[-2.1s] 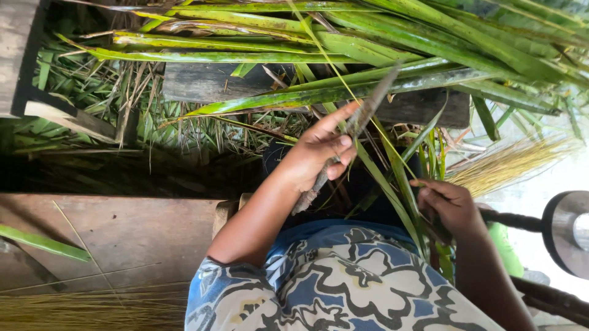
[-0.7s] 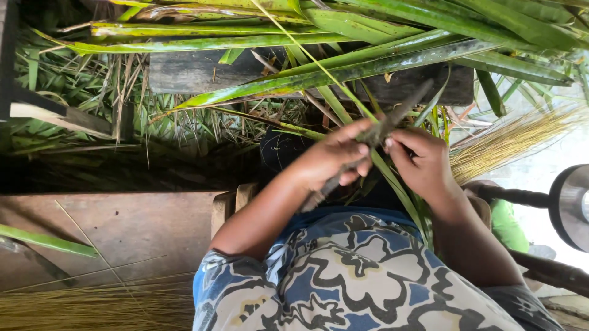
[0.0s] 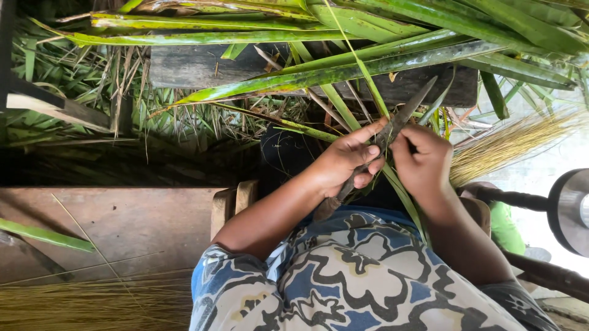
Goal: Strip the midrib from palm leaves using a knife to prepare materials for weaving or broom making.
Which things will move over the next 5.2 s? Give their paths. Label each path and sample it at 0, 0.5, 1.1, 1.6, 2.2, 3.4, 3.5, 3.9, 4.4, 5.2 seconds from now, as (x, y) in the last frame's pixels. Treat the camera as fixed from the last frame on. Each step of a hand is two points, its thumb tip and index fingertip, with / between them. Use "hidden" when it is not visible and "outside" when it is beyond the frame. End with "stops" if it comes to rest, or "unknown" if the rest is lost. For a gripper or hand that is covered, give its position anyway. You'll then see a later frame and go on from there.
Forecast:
long knife: (378, 145) (369, 140) (328, 125) (375, 153) (359, 139) (367, 140) (361, 137) (369, 157) (372, 161) (332, 124)
thin palm leaf midrib: (361, 66) (340, 66) (327, 78) (367, 71) (352, 67) (348, 62) (335, 60) (310, 60) (314, 63) (325, 68)
left hand: (376, 150)/(386, 121) (367, 141)/(376, 117) (332, 109)/(336, 87) (374, 154)/(385, 123) (359, 137)/(369, 110) (363, 147)/(377, 117) (359, 144)/(372, 113) (369, 160)/(383, 131) (376, 156)/(385, 127) (338, 114)/(344, 92)
right hand: (398, 136)/(391, 143) (390, 134)/(388, 136) (390, 153)/(389, 149) (395, 137)/(389, 137) (390, 153)/(389, 142) (408, 148)/(388, 154) (413, 147)/(388, 155) (395, 140)/(388, 138) stops

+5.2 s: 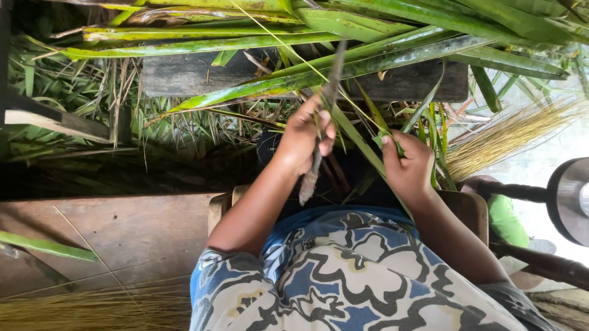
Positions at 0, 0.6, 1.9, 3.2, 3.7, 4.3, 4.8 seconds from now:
long knife: (323, 124) (328, 127) (353, 133) (320, 127) (352, 141) (330, 132) (315, 125)
thin palm leaf midrib: (313, 70) (319, 33) (395, 116) (406, 125) (419, 149) (424, 176) (439, 76)
left hand: (328, 114)/(333, 92) (332, 116)/(332, 90) (354, 130)/(356, 106) (324, 110)/(323, 84) (354, 139)/(364, 115) (330, 114)/(330, 100) (322, 109)/(316, 110)
right hand: (388, 139)/(382, 135) (393, 131)/(387, 133) (387, 108)/(386, 103) (379, 107)/(380, 102) (376, 112)/(381, 115) (368, 125)/(373, 126) (403, 59)/(402, 61)

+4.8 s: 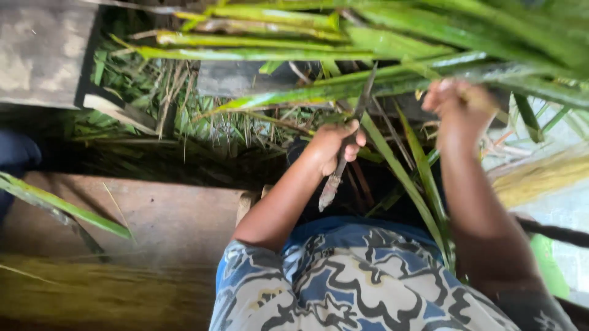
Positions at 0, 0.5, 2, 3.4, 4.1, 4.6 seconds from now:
long knife: (349, 136) (376, 153) (375, 151) (386, 149) (364, 143) (387, 161)
thin palm leaf midrib: (479, 101) (447, 142) (459, 203) (479, 170) (446, 88) (377, 63)
left hand: (357, 122)/(351, 123) (381, 149)/(392, 119) (375, 145)/(387, 115) (384, 152)/(396, 117) (370, 135)/(376, 106) (387, 161)/(400, 132)
right hand: (444, 82)/(442, 84) (412, 123)/(416, 120) (410, 146)/(416, 147) (433, 141)/(431, 140) (425, 135)/(415, 133) (410, 152)/(413, 147)

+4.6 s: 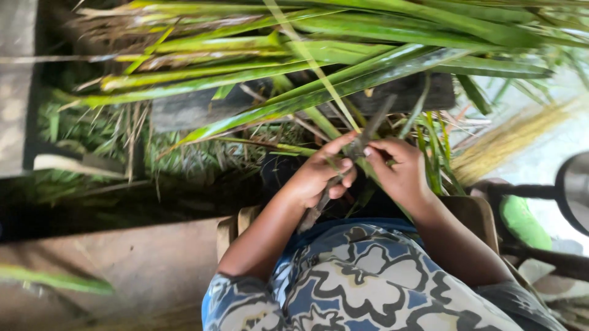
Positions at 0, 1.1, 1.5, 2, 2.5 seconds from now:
long knife: (349, 162) (284, 129) (252, 121) (301, 131) (335, 133)
thin palm leaf midrib: (318, 72) (364, 123) hidden hidden hidden
left hand: (349, 162)/(356, 132) (283, 125)/(276, 95) (251, 114)/(236, 94) (303, 126)/(293, 105) (337, 136)/(329, 114)
right hand: (368, 149)/(369, 144) (514, 180)/(506, 169) outside (588, 165)/outside (537, 157)/(533, 161)

